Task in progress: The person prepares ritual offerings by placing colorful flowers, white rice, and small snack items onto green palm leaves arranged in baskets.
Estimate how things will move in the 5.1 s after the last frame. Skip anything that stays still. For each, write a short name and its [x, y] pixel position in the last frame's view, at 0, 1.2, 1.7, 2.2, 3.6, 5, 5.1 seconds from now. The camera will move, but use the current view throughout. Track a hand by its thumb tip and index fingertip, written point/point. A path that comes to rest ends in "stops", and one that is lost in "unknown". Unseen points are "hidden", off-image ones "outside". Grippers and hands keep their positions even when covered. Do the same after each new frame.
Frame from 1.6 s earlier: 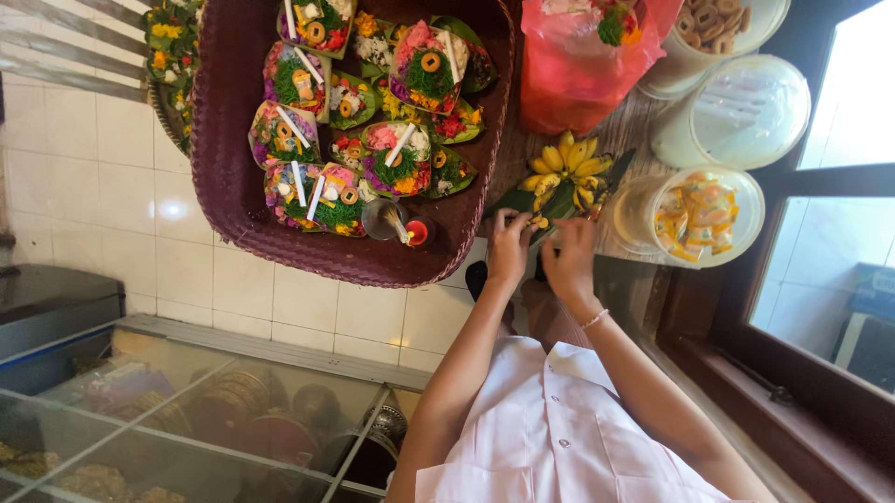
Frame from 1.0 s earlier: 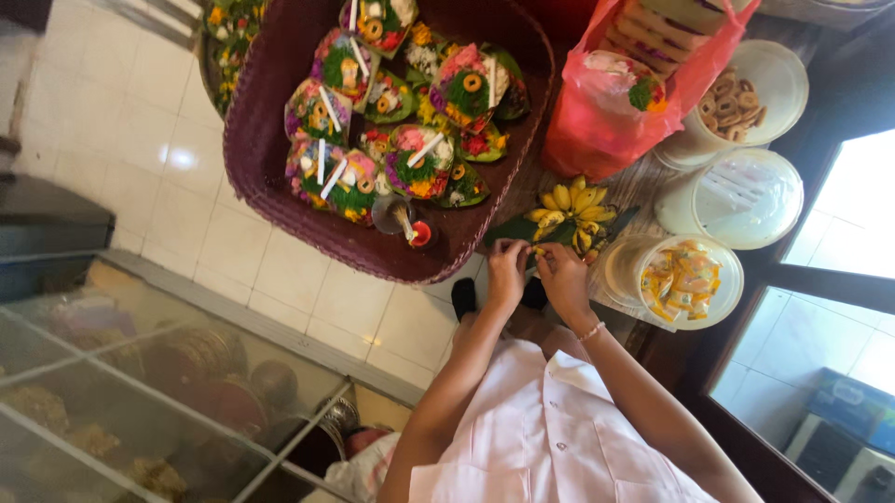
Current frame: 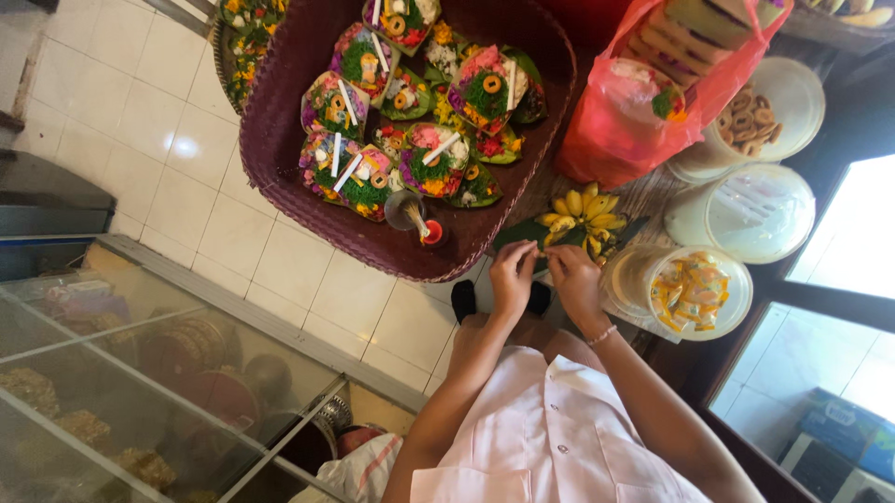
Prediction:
small cut piece of banana: [540, 253] [361, 149] [327, 128] [334, 133] hidden hidden hidden
left hand: [532, 251]/[533, 239] [347, 149]/[355, 136] [315, 125]/[325, 118] [327, 132]/[336, 123] [341, 133]/[337, 107] [433, 56]/[435, 29] [485, 109]/[490, 87]
right hand: [551, 258]/[547, 250] [428, 161]/[439, 158] [355, 162]/[350, 156] [361, 164]/[360, 155] [352, 122]/[364, 104] [480, 76]/[497, 76] [557, 161]/[567, 168]

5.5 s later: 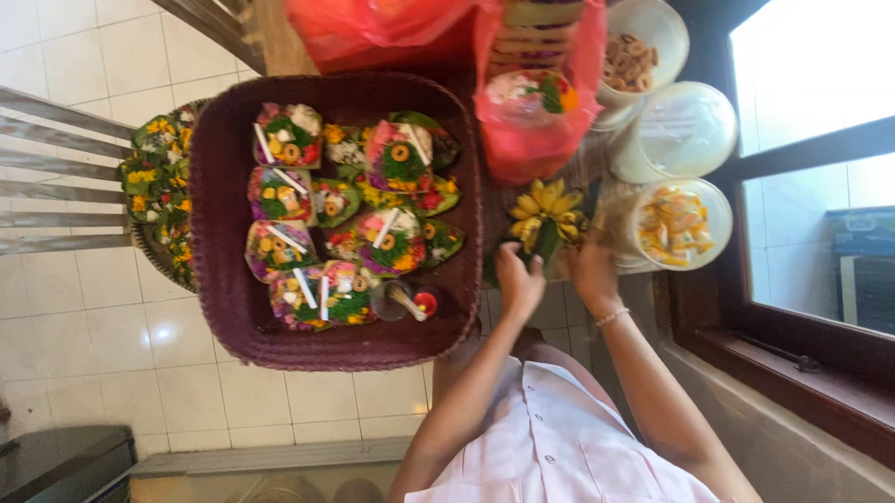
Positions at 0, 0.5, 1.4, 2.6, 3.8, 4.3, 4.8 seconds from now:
small dark-bladed knife: [589, 207] [579, 240] [557, 245] [520, 279] [555, 273] [518, 275] [525, 281]
small yellow banana: hidden [517, 228] [526, 230] [499, 265] stops
left hand: [538, 255]/[519, 242] [529, 243]/[510, 231] [527, 240]/[522, 231] [496, 276]/[491, 261] [509, 271]/[504, 255] [495, 270]/[496, 260] [496, 270]/[495, 263]
right hand: [571, 247]/[587, 238] [568, 267]/[583, 270] [571, 261]/[573, 273] [530, 298]/[539, 305] [564, 295]/[561, 306] [524, 289]/[534, 295] [533, 300]/[544, 308]

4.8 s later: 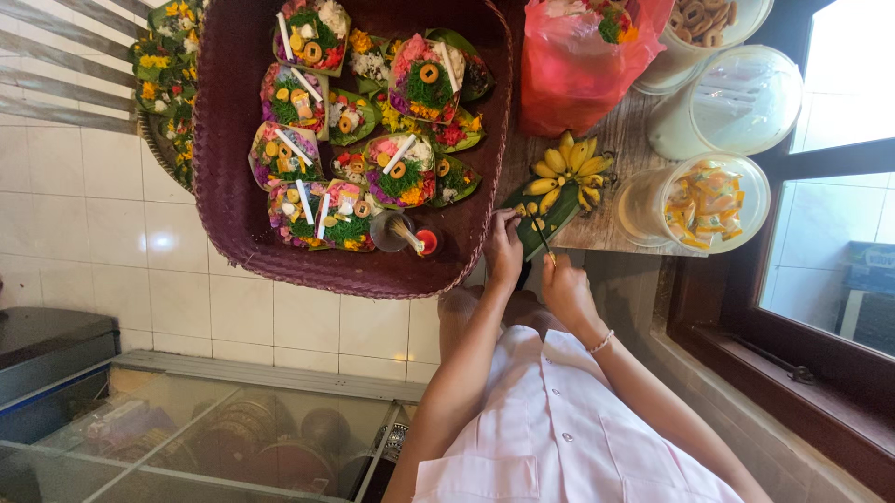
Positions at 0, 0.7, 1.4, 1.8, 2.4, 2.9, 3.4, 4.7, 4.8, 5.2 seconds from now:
small dark-bladed knife: [541, 238] [541, 243] [537, 246] [533, 245] [582, 265] [609, 194] [613, 188] [613, 188] [613, 188] hidden
round banana slice: [538, 224] [538, 224] [538, 224] [538, 224] [538, 224] [538, 224] [541, 222] [413, 79] [419, 79] hidden
left hand: [513, 221]/[514, 213] [514, 224]/[514, 216] [511, 225]/[514, 219] [510, 226]/[513, 222] [529, 226]/[525, 218] [539, 231]/[537, 215] [547, 232]/[536, 219] [427, 91]/[410, 86] [425, 84]/[413, 84] [405, 61]/[390, 52]
right hand: [546, 259]/[555, 270] [545, 262]/[557, 272] [542, 264]/[556, 273] [535, 257]/[549, 265] [579, 273]/[578, 275] [579, 230]/[604, 207] [580, 219]/[618, 190] [520, 162]/[522, 138] [515, 163]/[516, 139] [587, 82]/[579, 62]

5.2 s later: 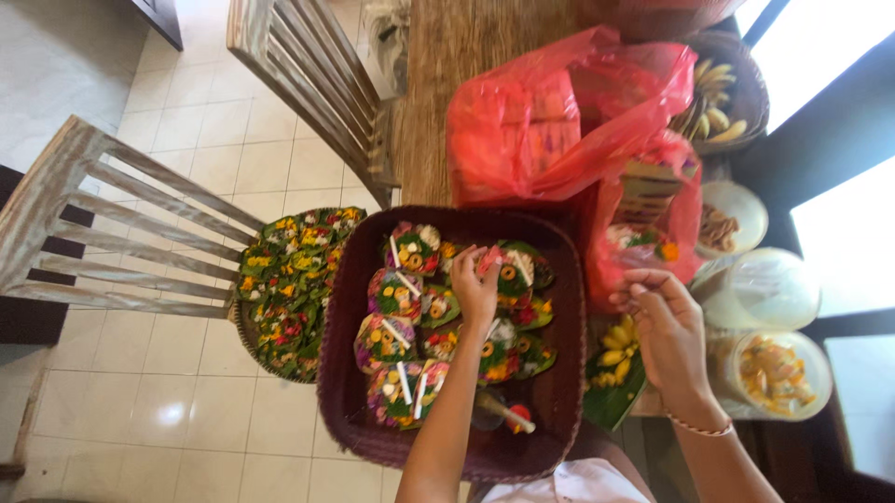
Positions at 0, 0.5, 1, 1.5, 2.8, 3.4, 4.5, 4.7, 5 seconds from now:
leaf offering with white rice and small yellow petals: hidden hidden hidden hidden [334, 287] [334, 287] [334, 287] [330, 293] [284, 251]
leaf offering with orange marigold, rice and red petals: hidden hidden hidden hidden [369, 325] [369, 325] [371, 324] [356, 313] [302, 281]
left hand: [497, 260]/[485, 253] [492, 322]/[487, 309] outside [182, 418]/[186, 410] [294, 311]/[298, 308] [339, 309]/[341, 302] [333, 308]/[334, 304] [314, 300]/[316, 297] [258, 259]/[262, 254]
right hand: [637, 288]/[630, 277] [581, 296]/[568, 289] [324, 405]/[317, 402] [294, 324]/[289, 320] [345, 312]/[344, 310] [389, 327]/[393, 323] [398, 330]/[399, 327] [383, 319]/[386, 316] [335, 292]/[339, 288]

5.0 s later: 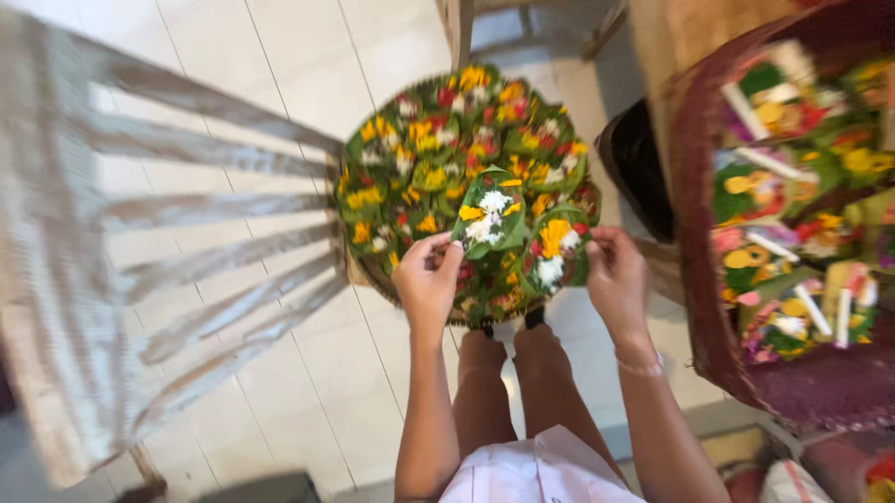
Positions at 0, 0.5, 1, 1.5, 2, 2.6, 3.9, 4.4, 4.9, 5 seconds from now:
leaf offering with white rice and small yellow petals: [489, 215] [792, 139] [734, 93] [761, 75] [749, 77] [749, 77] [762, 71] [752, 95] [696, 195] [692, 186]
leaf offering with orange marigold, rice and red petals: [557, 251] outside [864, 143] [795, 141] [769, 109] [716, 150] [839, 136] [879, 160] [792, 167] [745, 156]
left hand: [454, 245]/[450, 233] [733, 141]/[726, 128] [695, 88]/[691, 92] [712, 98]/[718, 66] [767, 181]/[795, 97] [724, 201]/[736, 141] [786, 109]/[785, 93] [771, 140]/[775, 138] [728, 241]/[735, 226] [731, 245]/[741, 215]
right hand: [593, 244]/[593, 235] outside [868, 157]/[865, 145] [809, 152]/[813, 143] [753, 155]/[778, 137] [720, 188]/[747, 172] [887, 136]/[881, 110] outside [833, 167]/[829, 141] [781, 155]/[780, 132]

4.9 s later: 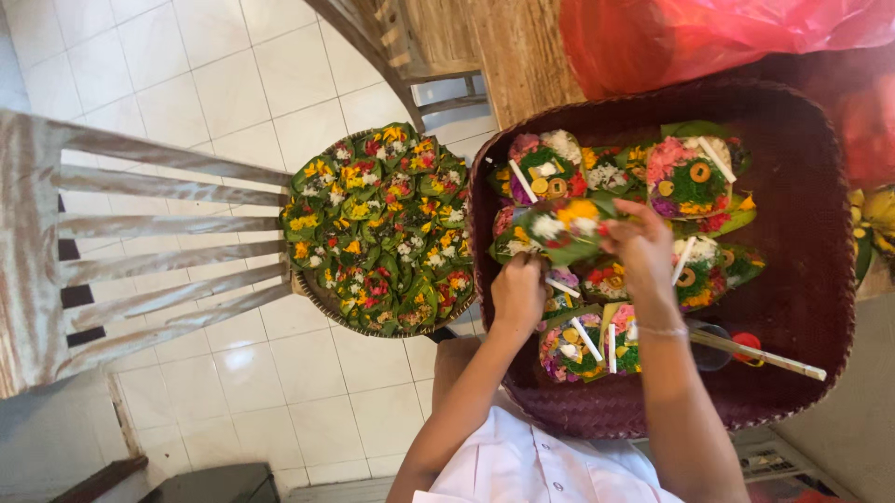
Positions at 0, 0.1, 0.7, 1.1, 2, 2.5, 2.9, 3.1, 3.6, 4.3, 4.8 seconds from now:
leaf offering with orange marigold, rice and red petals: [571, 226] [545, 215] [525, 207] [525, 199] stops
leaf offering with pink and red flowers: hidden hidden hidden hidden [362, 293] [362, 293] [367, 287] [353, 287] [285, 257] [608, 174] [640, 191]
leaf offering with rice and mixed petals: hidden hidden hidden hidden [386, 305] [386, 305] [421, 294] [413, 297] [404, 275] [648, 219] [650, 233]
left hand: [538, 280]/[543, 268] [537, 284]/[543, 260] [530, 281]/[540, 260] [480, 280]/[477, 282] [372, 310]/[366, 300] [367, 285]/[378, 282] [361, 289]/[373, 287] [344, 289]/[362, 288] [260, 244]/[289, 232] [577, 155]/[573, 151] [631, 161]/[626, 161]
right hand: [612, 228]/[614, 206] [582, 215]/[586, 196] [559, 203]/[574, 187] [500, 229]/[504, 217] [394, 271]/[393, 268] [388, 268]/[392, 262] [440, 283]/[435, 279] [438, 280]/[432, 276] [459, 246]/[457, 236] [674, 207]/[670, 198] [675, 210]/[667, 204]

